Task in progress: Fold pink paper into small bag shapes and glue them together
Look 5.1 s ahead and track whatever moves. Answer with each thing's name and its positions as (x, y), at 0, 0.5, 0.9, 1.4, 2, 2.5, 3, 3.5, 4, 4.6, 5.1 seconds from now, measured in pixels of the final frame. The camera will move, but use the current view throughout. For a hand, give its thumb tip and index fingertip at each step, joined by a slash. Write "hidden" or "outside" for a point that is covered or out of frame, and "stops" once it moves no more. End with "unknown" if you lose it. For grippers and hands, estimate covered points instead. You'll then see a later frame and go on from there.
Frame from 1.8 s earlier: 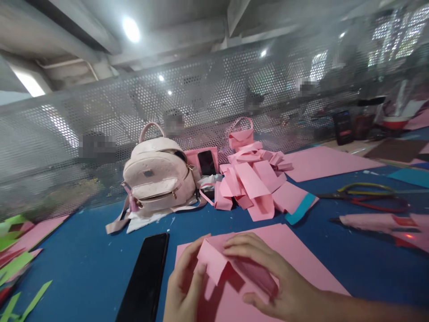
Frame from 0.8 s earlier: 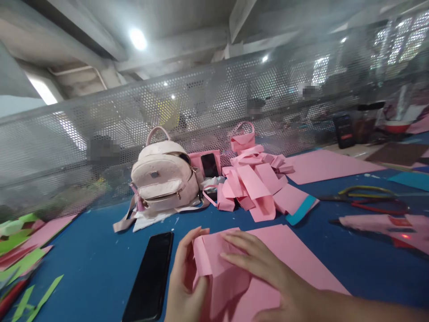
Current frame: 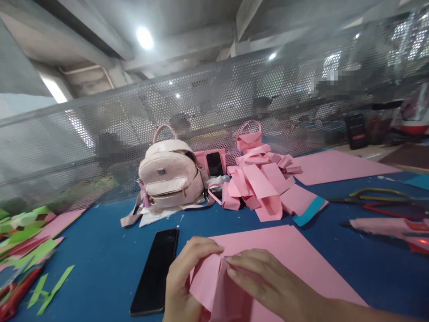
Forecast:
left hand: (219, 267)/(224, 255) (225, 276)/(230, 260) (225, 276)/(232, 260) (223, 276)/(230, 258) (221, 278)/(222, 281) (219, 285)/(223, 282) (211, 279)/(219, 276) (218, 286)/(217, 280) (211, 279)/(218, 276) (226, 292)/(221, 278) (228, 290)/(223, 275)
right hand: outside/(228, 267) outside/(233, 270) outside/(231, 271) outside/(231, 268) outside/(228, 270) outside/(225, 270) outside/(224, 267) outside/(225, 270) outside/(222, 270) (252, 321)/(223, 270) (251, 318)/(225, 269)

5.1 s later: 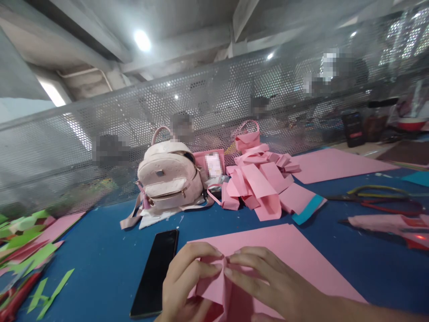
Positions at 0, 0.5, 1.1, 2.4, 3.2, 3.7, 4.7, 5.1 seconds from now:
folded pink paper bag: (219, 287) (219, 288) (218, 286) (216, 286) (216, 286) (219, 290) (212, 277) (209, 259)
left hand: (227, 290)/(222, 275) (223, 290)/(221, 277) (222, 284)/(223, 280) (232, 310)/(224, 275) (230, 301)/(224, 275) (239, 306)/(224, 273) (206, 251)/(216, 234) (203, 234)/(206, 221)
right hand: (252, 317)/(224, 269) (251, 319)/(222, 268) (251, 317)/(225, 268) (258, 316)/(231, 296) outside/(230, 303) unknown

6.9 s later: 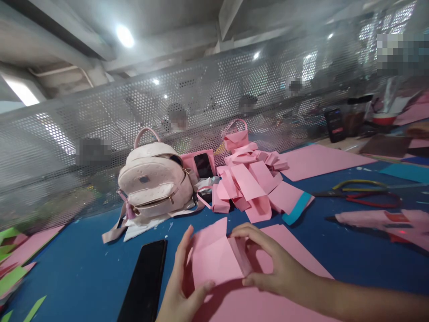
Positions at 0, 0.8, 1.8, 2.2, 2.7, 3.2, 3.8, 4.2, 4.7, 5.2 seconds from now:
folded pink paper bag: (218, 256) (218, 271) (217, 268) (216, 267) (216, 266) (214, 265) (216, 262) stops
left hand: (209, 273)/(192, 230) (214, 287)/(224, 266) (220, 292)/(232, 280) (222, 290)/(226, 288) (223, 288)/(224, 289) (222, 284)/(219, 291) (214, 286)/(209, 293) (214, 285)/(217, 285) (213, 283)/(216, 291) (212, 282)/(215, 291)
right hand: (239, 282)/(230, 240) (236, 274)/(227, 244) (234, 279)/(223, 245) (228, 274)/(228, 283) (229, 275)/(231, 283) (226, 274)/(228, 283) (235, 267)/(238, 275) (235, 267)/(235, 275) (231, 267)/(235, 275) (234, 264)/(239, 272)

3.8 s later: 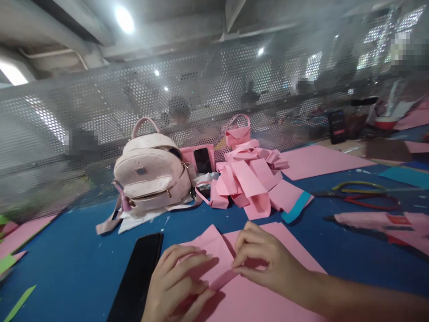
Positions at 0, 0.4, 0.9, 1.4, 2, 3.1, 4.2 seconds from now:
folded pink paper bag: (213, 258) (211, 256) (211, 258) (212, 257) (213, 259) (209, 268) (213, 256)
left hand: (211, 281)/(206, 288) (211, 280)/(214, 281) (209, 279)/(212, 287) (209, 277)/(212, 287) (207, 277)/(208, 243) (221, 299)/(202, 236) (187, 246)/(190, 230)
right hand: (233, 263)/(235, 271) (232, 263)/(232, 271) (229, 263)/(233, 271) (231, 261)/(237, 269) (238, 238)/(235, 241) (241, 301)/(216, 266) (234, 263)/(238, 264)

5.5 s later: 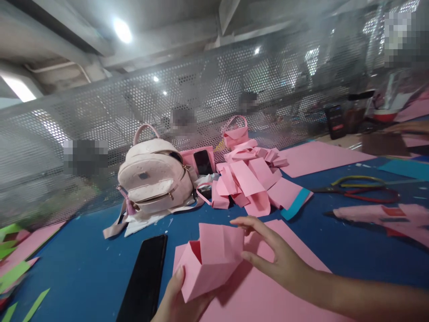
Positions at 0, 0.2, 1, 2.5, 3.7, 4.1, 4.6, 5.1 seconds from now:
folded pink paper bag: (210, 260) (218, 274) (216, 266) (218, 254) (231, 283) (224, 276) (222, 267) (222, 260)
left hand: (180, 258)/(218, 248) (192, 284)/(203, 227) (220, 306)/(193, 229) (213, 281)/(186, 231) (205, 265)/(214, 268) outside/(230, 284) (210, 287)/(227, 277) (208, 270)/(216, 268)
right hand: (242, 251)/(234, 225) (247, 251)/(247, 256) (253, 278)/(232, 271) (246, 262)/(238, 272) (242, 242)/(230, 222) (239, 271)/(230, 269) (237, 269)/(230, 263) (236, 261)/(232, 255)

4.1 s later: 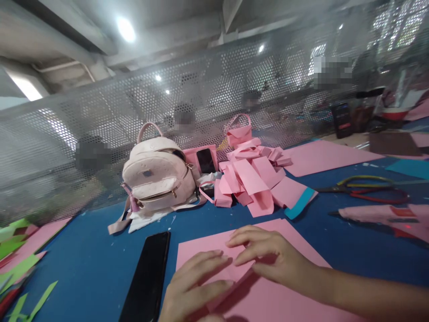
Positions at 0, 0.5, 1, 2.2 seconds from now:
folded pink paper bag: (228, 273) (225, 264) (225, 257) (230, 279)
left hand: (229, 317)/(234, 280) (213, 283)/(231, 273) (211, 267)/(219, 265) (209, 251)/(220, 249)
right hand: (243, 268)/(233, 266) (241, 266)/(233, 260) (239, 258)/(235, 252) (238, 237)/(238, 250)

